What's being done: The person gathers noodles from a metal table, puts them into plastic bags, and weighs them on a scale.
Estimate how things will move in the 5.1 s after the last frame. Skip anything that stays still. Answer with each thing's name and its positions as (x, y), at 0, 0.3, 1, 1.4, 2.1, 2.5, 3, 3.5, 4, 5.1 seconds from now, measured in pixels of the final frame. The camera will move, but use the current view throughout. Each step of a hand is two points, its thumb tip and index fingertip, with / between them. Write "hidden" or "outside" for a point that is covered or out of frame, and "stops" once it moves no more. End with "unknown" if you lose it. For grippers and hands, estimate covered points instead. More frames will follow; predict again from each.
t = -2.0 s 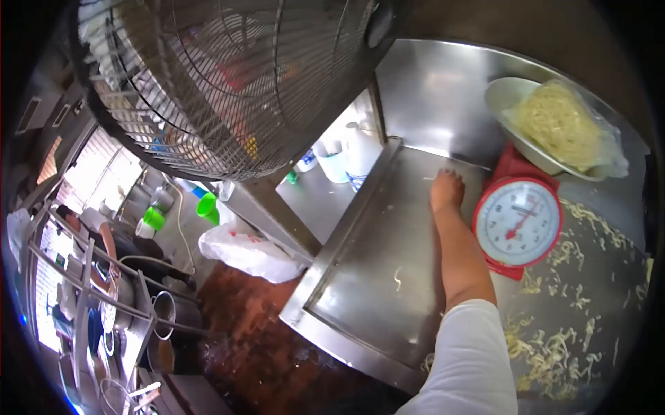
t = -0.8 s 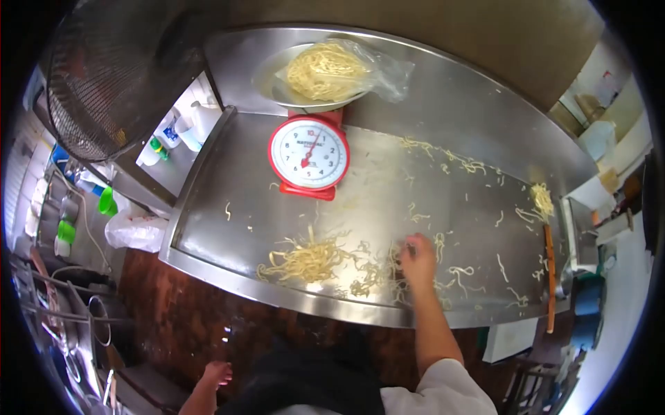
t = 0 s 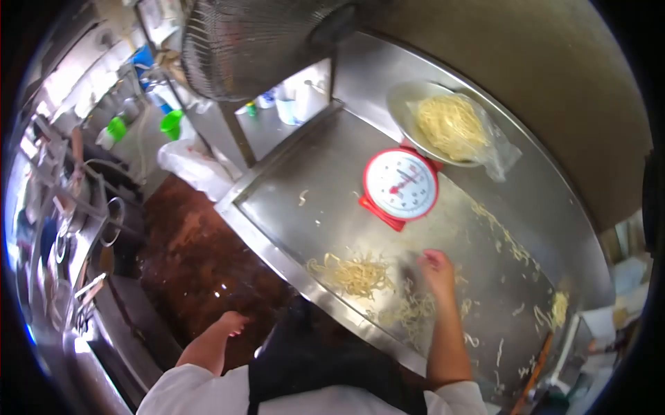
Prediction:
dark brown bamboo stick: (535, 371) (535, 371) (542, 360) (534, 362) (506, 350) stops
orange-brown bamboo stick: hidden hidden (545, 361) (529, 369) (510, 351) stops
large clump of yellow noodles: (559, 308) (559, 308) (559, 308) (559, 308) (559, 308) (561, 306) (506, 274) (478, 267) stops
left hand: (248, 322)/(248, 326) (240, 302)/(240, 304) (321, 364)/(316, 365) (438, 360)/(430, 361) (451, 353)/(442, 351) (421, 357)/(412, 354) (433, 350)/(420, 350) (424, 342)/(414, 342) (409, 347)/(398, 345) (405, 352)/(396, 359)
right hand: (423, 258)/(428, 252) (445, 291)/(451, 287) (539, 368)/(541, 370) (527, 363)/(532, 359) (538, 350)/(548, 356) (566, 312)/(566, 316) (556, 299)/(553, 296) (555, 336)/(560, 342) (557, 337)/(560, 346) (555, 366)/(556, 362)

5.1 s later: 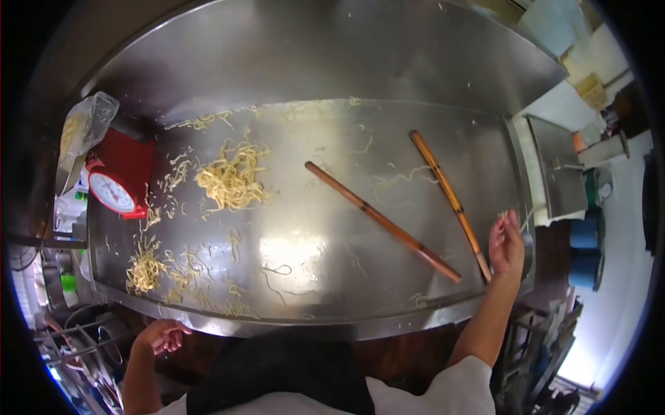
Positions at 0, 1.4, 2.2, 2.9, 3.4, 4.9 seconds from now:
dark brown bamboo stick: (382, 221) (382, 221) (429, 224) (455, 249) stops
orange-brown bamboo stick: (454, 203) (443, 198) (451, 233) (495, 255) stops
left hand: (180, 326)/(187, 333) (206, 341)/(207, 346) (209, 341)/(210, 343) (209, 342)/(210, 347) (206, 363)/(209, 364) (174, 355)/(178, 358)
right hand: (507, 228)/(508, 218) (461, 240)/(470, 237) (444, 285)/(449, 276) (437, 229)/(466, 224) (299, 129)/(313, 122) (404, 282)/(420, 292)

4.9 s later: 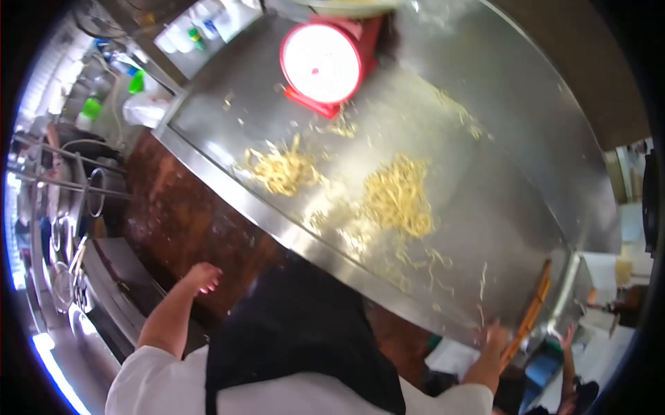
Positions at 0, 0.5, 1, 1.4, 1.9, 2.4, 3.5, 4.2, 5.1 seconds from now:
red kitchen scale with pan: (325, 62) (325, 62) (325, 62) (325, 62) (325, 62) (328, 64) (302, 42) (308, 39) (308, 40)
large clump of yellow noodles: (398, 197) (398, 197) (395, 182) (355, 178) (355, 178) (355, 178) (355, 178) (355, 178) (358, 174)
small pile of yellow noodles: (281, 170) (281, 170) (281, 170) (281, 170) (281, 170) (281, 170) (281, 170) (281, 170) (333, 176)
left hand: (219, 271)/(218, 276) (243, 255)/(242, 257) (219, 285)/(218, 290) (215, 265)/(216, 268) (201, 264)/(203, 270) (184, 272)/(187, 277) (181, 275)/(184, 280) (184, 280)/(187, 287) (179, 257)/(182, 262)
right hand: (498, 313)/(494, 325) (480, 273)/(479, 274) (401, 193)/(416, 187) (470, 276)/(469, 279) (431, 227)/(439, 221) (358, 82)/(366, 72) (268, 91)/(270, 88) (281, 88)/(286, 87) (322, 138)/(329, 130)

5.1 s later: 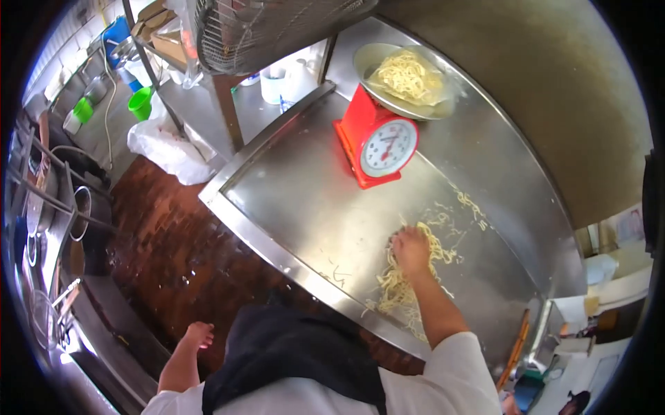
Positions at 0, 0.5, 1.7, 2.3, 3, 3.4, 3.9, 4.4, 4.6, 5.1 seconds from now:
clear plastic bag: hidden (185, 27) (179, 7) outside (234, 228) (291, 268) (329, 283) (311, 302) (274, 319) (284, 336)
left hand: (212, 327)/(213, 332) (231, 303)/(229, 309) (175, 6)/outside unknown
right hand: (394, 241)/(397, 233) (442, 232)/(437, 222) (418, 304)/(421, 296) (418, 296)/(421, 291) (356, 255)/(355, 250) (311, 258)/(309, 242) (370, 302)/(369, 291) (483, 251)/(486, 254) (486, 230)/(494, 236) (447, 183)/(458, 186)

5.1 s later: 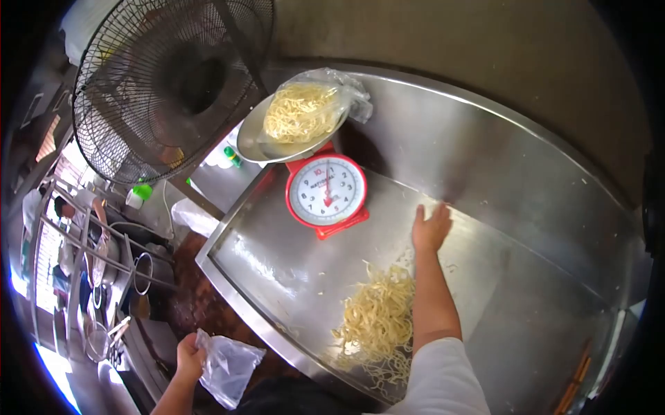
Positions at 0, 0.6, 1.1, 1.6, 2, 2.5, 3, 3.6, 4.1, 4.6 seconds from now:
clear plastic bag: (229, 367) (216, 361) (204, 337) (226, 267) (303, 209) (333, 260) (291, 289) (249, 299) (262, 299) (231, 292)
large clump of yellow noodles: (379, 316) (374, 322) (362, 343) (339, 330) (338, 326) (329, 296) (284, 307) (240, 316) (249, 320) (214, 307)
left hand: (205, 350)/(207, 342) (194, 332)/(197, 336) (179, 301)/(190, 300) (198, 221)/(217, 227) (276, 174)/(285, 179) (330, 249)/(335, 237) (276, 256)/(287, 251) (234, 251)/(255, 259) (240, 249)/(263, 255) (197, 239)/(221, 248)
right hand: (426, 207)/(449, 206) (374, 282)/(380, 267) (356, 369)/(374, 333) (348, 343)/(348, 330) (351, 327)/(355, 318) (332, 279)/(336, 258) (282, 267)/(298, 261) (244, 283)/(250, 280) (201, 232)/(204, 257) (329, 265)/(344, 253)

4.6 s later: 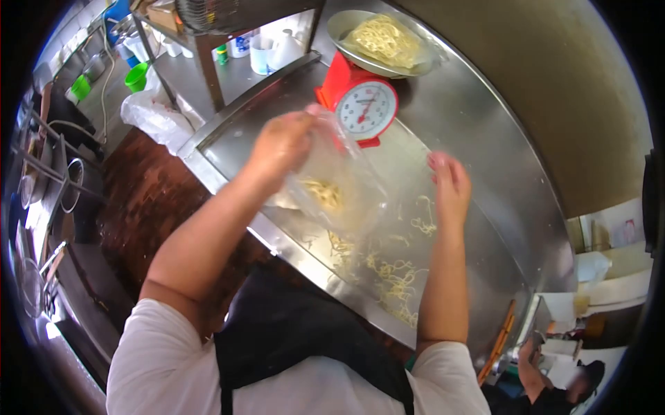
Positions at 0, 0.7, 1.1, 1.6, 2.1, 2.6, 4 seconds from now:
clear plastic bag: (335, 178) (274, 194) (270, 189) (272, 186) (307, 173) (338, 199) (262, 158)
large clump of yellow noodles: (324, 195) (280, 191) (271, 190) (269, 191) (291, 202) (326, 209) (260, 163)
left hand: (313, 108)/(322, 127) (229, 144)/(247, 154) (233, 140)/(250, 150) (244, 132)/(262, 144) (296, 110)/(301, 122) (322, 136)/(333, 156) (240, 87)/(259, 102)
right hand: (436, 168)/(435, 163) (365, 199)/(375, 186) (380, 262)/(390, 248) (402, 304)/(426, 277) (336, 247)/(336, 237) (415, 186)/(412, 185) (394, 226)/(416, 220)

